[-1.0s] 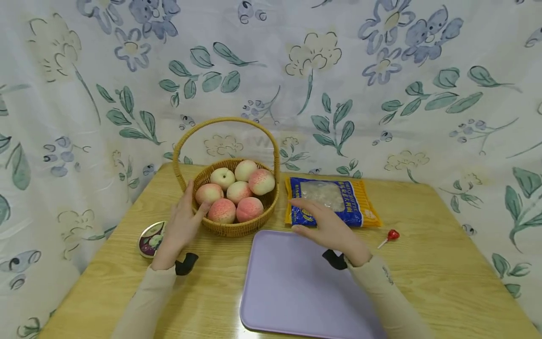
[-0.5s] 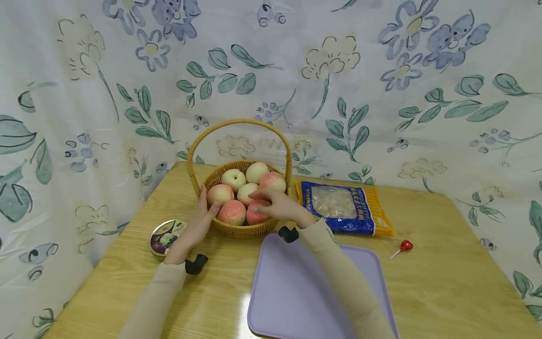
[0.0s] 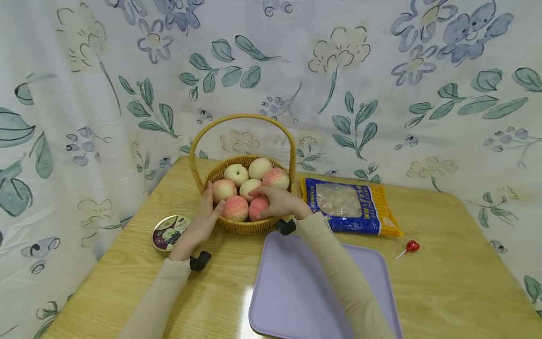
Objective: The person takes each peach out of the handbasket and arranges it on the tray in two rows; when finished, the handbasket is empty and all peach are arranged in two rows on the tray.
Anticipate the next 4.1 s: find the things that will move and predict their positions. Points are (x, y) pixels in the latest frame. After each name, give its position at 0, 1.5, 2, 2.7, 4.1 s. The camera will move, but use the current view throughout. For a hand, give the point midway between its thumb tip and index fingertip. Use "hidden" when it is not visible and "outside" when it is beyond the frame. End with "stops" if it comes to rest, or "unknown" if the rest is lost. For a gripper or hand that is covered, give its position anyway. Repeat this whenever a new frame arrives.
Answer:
pink and cream peach: (259, 208) (293, 240) (291, 250) (286, 251) (286, 251)
right hand: (247, 206) (281, 226) (278, 236) (281, 218) (227, 205)

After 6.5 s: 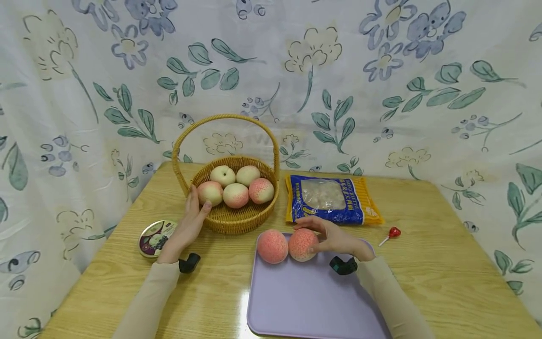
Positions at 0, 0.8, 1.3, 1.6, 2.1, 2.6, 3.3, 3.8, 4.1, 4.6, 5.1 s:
pink and cream peach: (261, 190) (261, 190) (261, 190) (261, 190) (252, 198) (257, 187) (328, 213) (336, 237) (336, 245) (328, 246) (328, 246)
right hand: (297, 236) (281, 185) (248, 174) (243, 176) (240, 204) (243, 183) (317, 206) (321, 229) (319, 235) (318, 214) (282, 192)

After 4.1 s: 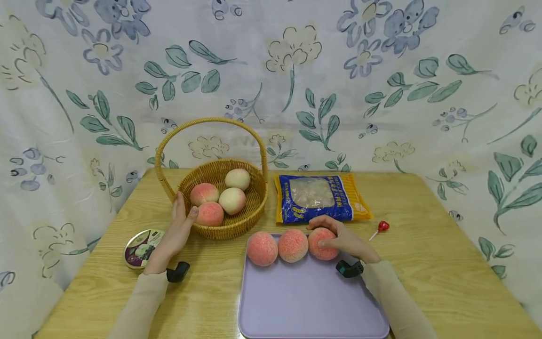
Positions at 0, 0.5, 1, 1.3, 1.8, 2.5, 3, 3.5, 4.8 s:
pink and cream peach: (209, 215) (209, 215) (209, 215) (209, 215) (209, 215) (205, 214) (246, 192) (317, 202) (348, 243)
right hand: (308, 234) (306, 214) (268, 193) (235, 194) (201, 198) (188, 216) (233, 188) (305, 198) (334, 244)

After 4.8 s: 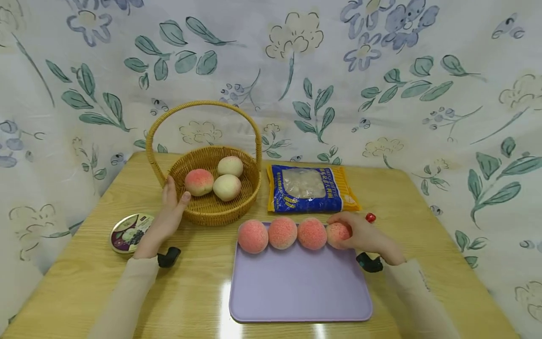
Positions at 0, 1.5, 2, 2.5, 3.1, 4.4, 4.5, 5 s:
pink and cream peach: (199, 182) (199, 182) (199, 182) (199, 182) (187, 195) (247, 218) (251, 228) (250, 254)
right hand: (325, 235) (256, 185) (205, 162) (182, 166) (174, 193) (234, 217) (237, 226) (235, 258)

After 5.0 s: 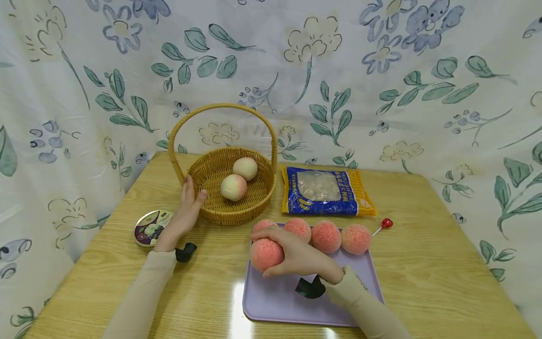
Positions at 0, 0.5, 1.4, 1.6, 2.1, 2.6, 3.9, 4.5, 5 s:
pink and cream peach: (266, 254) (259, 266) (262, 264) stops
pink and cream peach: (234, 187) (234, 187) (234, 187) (234, 187) (234, 187) (234, 187) (224, 198) (240, 184) (282, 207)
right hand: (251, 258) (244, 266) (253, 263) (255, 261) (260, 235) (238, 173) (210, 195) (226, 180) (268, 204)

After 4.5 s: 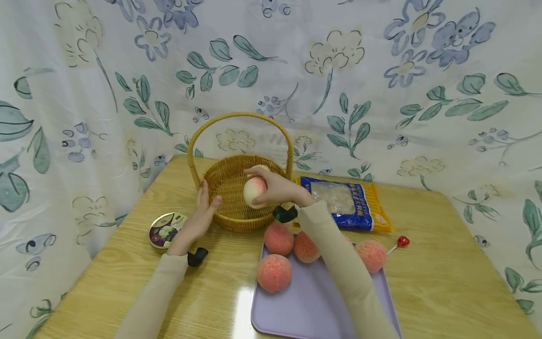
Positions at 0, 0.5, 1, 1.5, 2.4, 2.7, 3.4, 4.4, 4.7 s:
pink and cream peach: (256, 192) (297, 217) (317, 263) (313, 275) (309, 279) stops
pink and cream peach: (260, 176) (260, 176) (260, 176) (260, 176) (260, 176) (260, 176) (260, 176) (242, 186) (239, 193)
right hand: (242, 186) (282, 213) (300, 260) (295, 275) (294, 231) (278, 183) (255, 148) (232, 178) (227, 190)

